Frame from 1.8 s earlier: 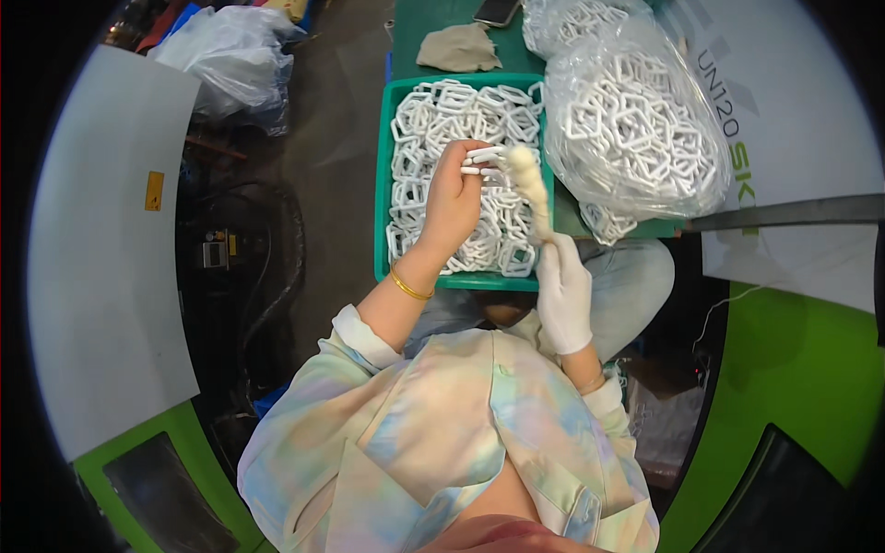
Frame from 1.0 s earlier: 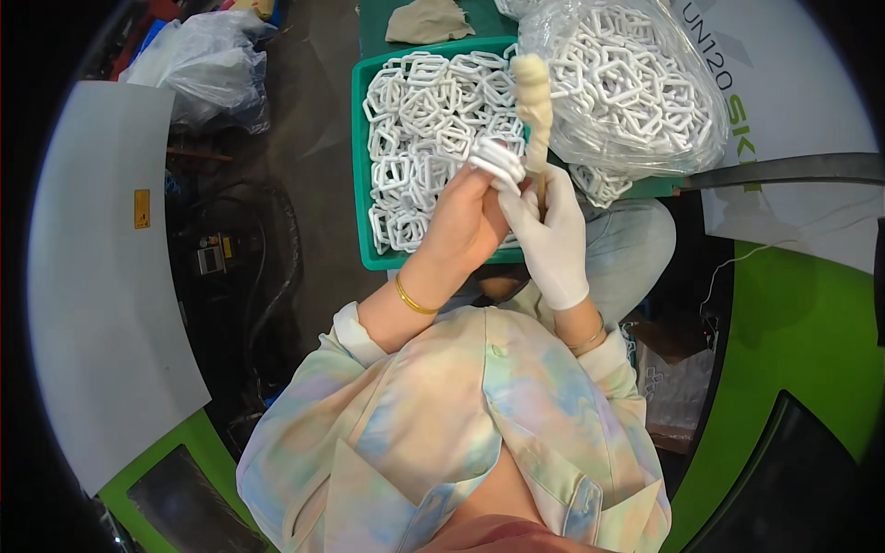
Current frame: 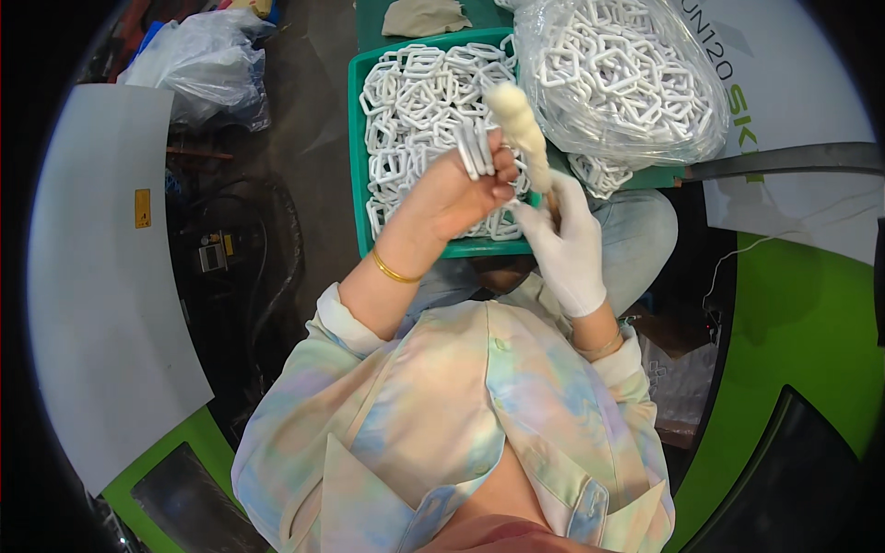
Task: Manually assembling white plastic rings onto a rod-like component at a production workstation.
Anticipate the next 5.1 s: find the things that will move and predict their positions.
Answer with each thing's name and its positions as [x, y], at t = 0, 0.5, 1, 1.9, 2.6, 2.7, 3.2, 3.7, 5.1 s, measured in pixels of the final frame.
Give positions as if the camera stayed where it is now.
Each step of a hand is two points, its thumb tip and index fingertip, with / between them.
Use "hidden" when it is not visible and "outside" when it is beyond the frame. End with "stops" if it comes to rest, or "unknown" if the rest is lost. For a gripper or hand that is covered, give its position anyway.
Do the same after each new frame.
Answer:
cloth-wrapped wooden stick: [530, 144] [515, 115] [515, 180] [499, 187] [529, 166] [524, 167] [534, 165] [518, 154] [503, 183]
bunch of white plastic rings: [474, 148] [502, 168] [483, 164] [464, 140] [467, 149] [463, 149] [483, 184] [487, 175] [445, 158]
left hand: [494, 135]/[506, 137] [500, 154]/[508, 141] [491, 157]/[505, 144] [476, 123]/[501, 124] [484, 126]/[520, 122] [480, 125]/[514, 121] [515, 160]/[538, 161] [510, 163]/[522, 151] [471, 116]/[483, 128]
right hand: [524, 206]/[532, 189] [507, 187]/[510, 187] [539, 224]/[538, 229] [544, 227]/[537, 217] [550, 216]/[541, 213] [543, 216]/[526, 222] [553, 216]/[538, 234] [532, 228]/[520, 248] [523, 243]/[514, 265]

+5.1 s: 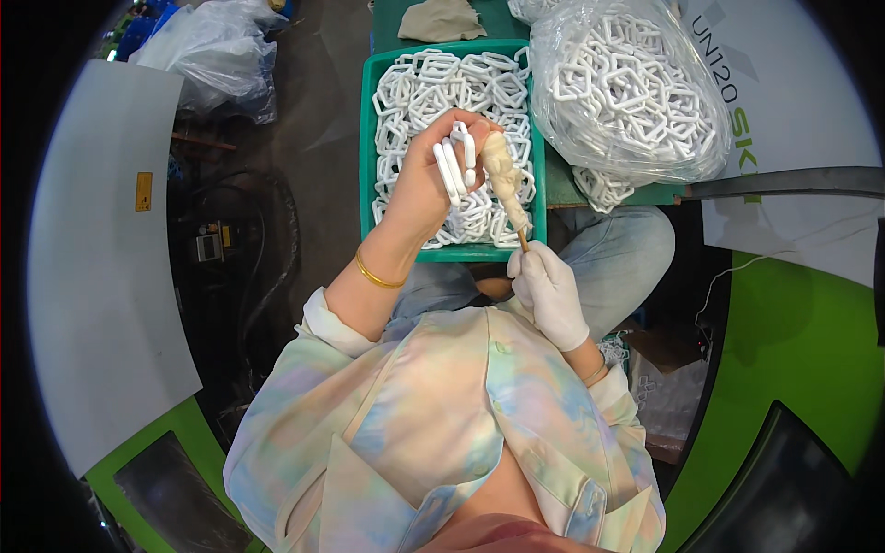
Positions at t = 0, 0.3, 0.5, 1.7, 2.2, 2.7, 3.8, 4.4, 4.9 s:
cloth-wrapped wooden stick: [509, 191] [511, 195] [513, 200] [523, 182] [590, 208] [613, 171] [592, 134] [714, 183] [706, 193]
bunch of white plastic rings: [455, 163] [460, 175] [452, 186] [462, 158] [472, 187] [545, 181] [507, 132] [621, 53] hidden
left hand: [483, 124]/[494, 136] [481, 134]/[490, 141] [486, 151]/[498, 156] [490, 129]/[517, 122] [507, 161]/[559, 133] [558, 165]/[577, 129] [531, 112]/[554, 68] [649, 46]/[657, 5] [620, 13]/[631, 1]
right hand: [525, 251]/[514, 272] [527, 248]/[520, 261] [531, 249]/[523, 258] [541, 235]/[537, 228] [593, 260]/[582, 251] [610, 233]/[594, 224] [603, 189]/[599, 181] [696, 228]/[678, 219] [690, 238]/[674, 230]

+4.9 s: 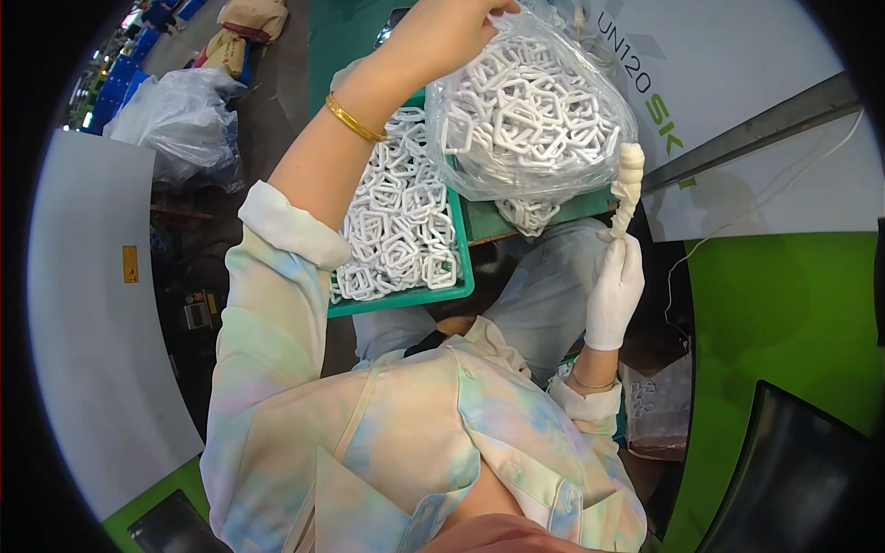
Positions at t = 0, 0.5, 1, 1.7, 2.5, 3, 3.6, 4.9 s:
cloth-wrapped wooden stick: [626, 191] [621, 189] [660, 139] [721, 33] [690, 68] [680, 77] [601, 26] [638, 202]
left hand: [493, 40]/[505, 24] [557, 90]/[564, 62] [456, 76]/[424, 37] outside [400, 55]/[409, 51] [405, 54]/[415, 47] [510, 188]/[503, 182] [391, 124]/[410, 108]
right hand: [617, 241]/[601, 236] [611, 239]/[598, 233] [628, 174]/[642, 167] [690, 57]/[683, 63] [657, 83]/[644, 78] [654, 102]/[640, 105] [606, 63]/[610, 66] [602, 231]/[587, 231]

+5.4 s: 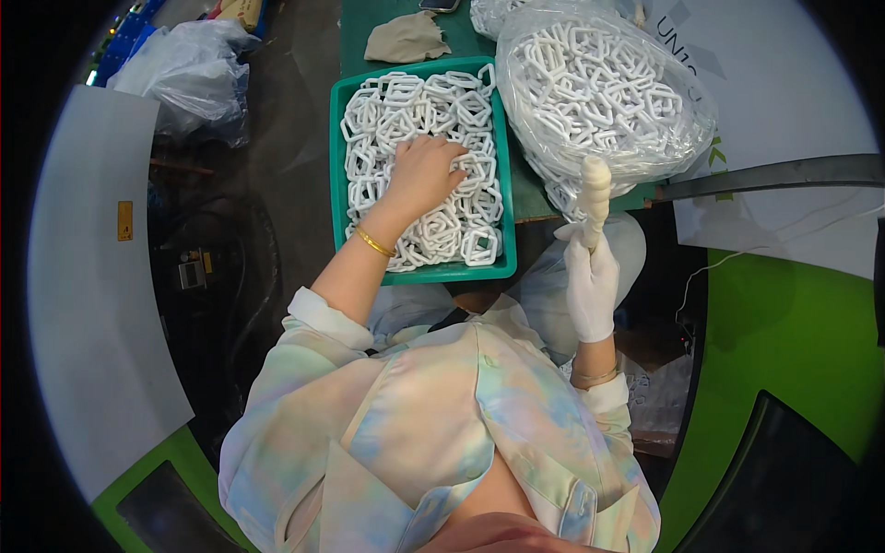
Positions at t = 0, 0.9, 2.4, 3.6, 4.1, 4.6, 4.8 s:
cloth-wrapped wooden stick: [595, 205] [579, 213] [536, 161] [510, 178] [506, 211] [532, 165] [563, 159]
bunch of white plastic rings: hidden [446, 140] [509, 206] [498, 209] [480, 182] [490, 199] [498, 204]
left hand: [459, 176]/[461, 155] [437, 140]/[440, 120] [497, 202]/[512, 181] [503, 185]/[504, 168] [493, 172]/[504, 169] [500, 189]/[526, 176] [500, 196]/[529, 174]
right hand: [575, 238]/[562, 237] [563, 241]/[551, 242] [512, 223]/[531, 215] [500, 232]/[505, 225] [533, 242]/[530, 239] [516, 219]/[522, 213] [540, 210]/[543, 206]

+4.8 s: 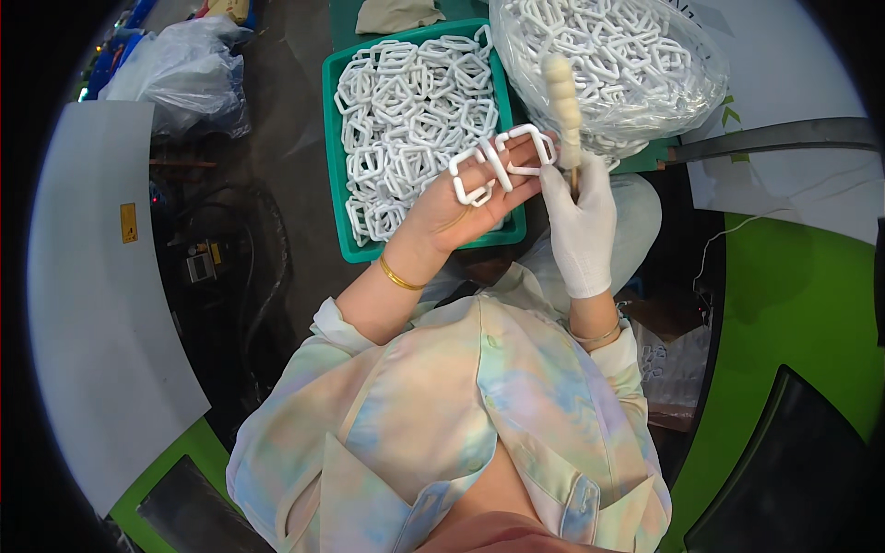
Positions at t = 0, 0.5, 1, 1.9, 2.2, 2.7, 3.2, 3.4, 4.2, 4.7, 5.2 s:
cloth-wrapped wooden stick: [567, 115] [517, 134] [515, 151] [673, 173] [631, 161] [614, 162] [601, 163] [590, 158] [508, 135] [542, 114] [496, 179]
bunch of white plastic rings: [501, 165] [494, 157] [473, 137] hidden hidden hidden hidden hidden hidden hidden hidden
bunch of white plastic rings: hidden hidden hidden hidden hidden [469, 62] [461, 91] [446, 97] [475, 116] [502, 154] [471, 149]
left hand: [501, 155]/[531, 132] [497, 144]/[525, 120] [475, 123]/[511, 104] [477, 35]/[473, 12] [478, 123]/[485, 99] [463, 67]/[460, 56] [452, 87]/[460, 73] [440, 101]/[447, 84] [467, 120]/[478, 100] [503, 157]/[510, 140] [491, 137]/[508, 131]
right hand: [546, 169]/[549, 165] [517, 188]/[531, 179] [529, 200]/[526, 205] [658, 215]/[636, 217] [627, 205]/[606, 210] [612, 206]/[593, 213] [601, 209]/[584, 215] [593, 203]/[577, 211] [526, 182]/[515, 183] [511, 174]/[518, 166] [523, 211]/[523, 213]

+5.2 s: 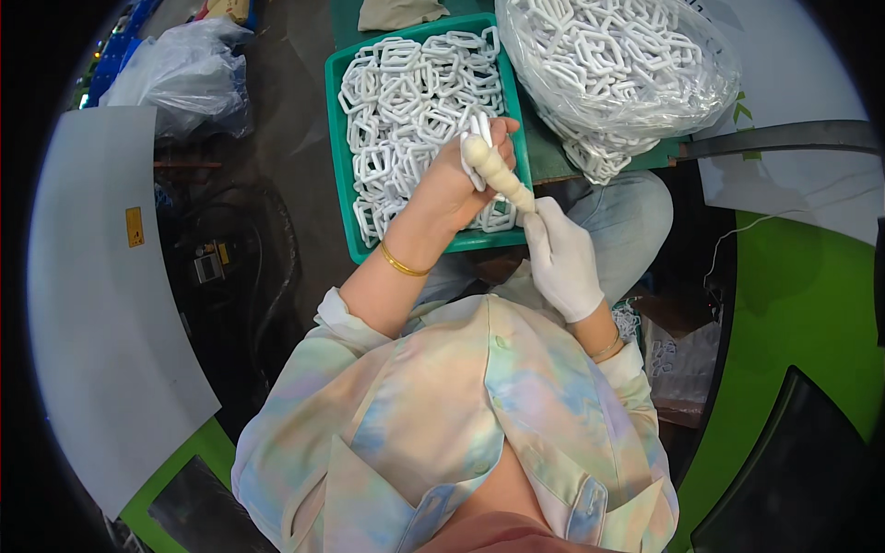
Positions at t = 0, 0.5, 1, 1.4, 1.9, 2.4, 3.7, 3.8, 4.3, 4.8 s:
cloth-wrapped wooden stick: [502, 178] [621, 128] [509, 158] [560, 150] [650, 167] [684, 185] [536, 154] [540, 150] [540, 169] [569, 133]
bunch of white plastic rings: [476, 148] [511, 170] [509, 159] [489, 152] [517, 77] hidden hidden hidden hidden hidden
bunch of white plastic rings: hidden hidden hidden hidden hidden hidden [492, 135] [498, 141] [494, 141] [543, 178]
left hand: [496, 136]/[513, 129] [523, 150]/[550, 135] [514, 141]/[536, 117] [497, 132]/[525, 110] [534, 51]/[569, 33] [564, 23]/outside [487, 139]/[498, 119] [499, 145]/[508, 126] [494, 144]/[506, 127] [534, 176]/[544, 149]
right hand: [530, 211]/[531, 213] [554, 178]/[566, 171] [504, 213]/[524, 207] [570, 197]/[561, 208] [646, 209]/[625, 221] [672, 225]/[650, 233] [556, 199]/[544, 207] [551, 197]/[540, 202] [554, 210]/[544, 212] [545, 198]/[558, 186]

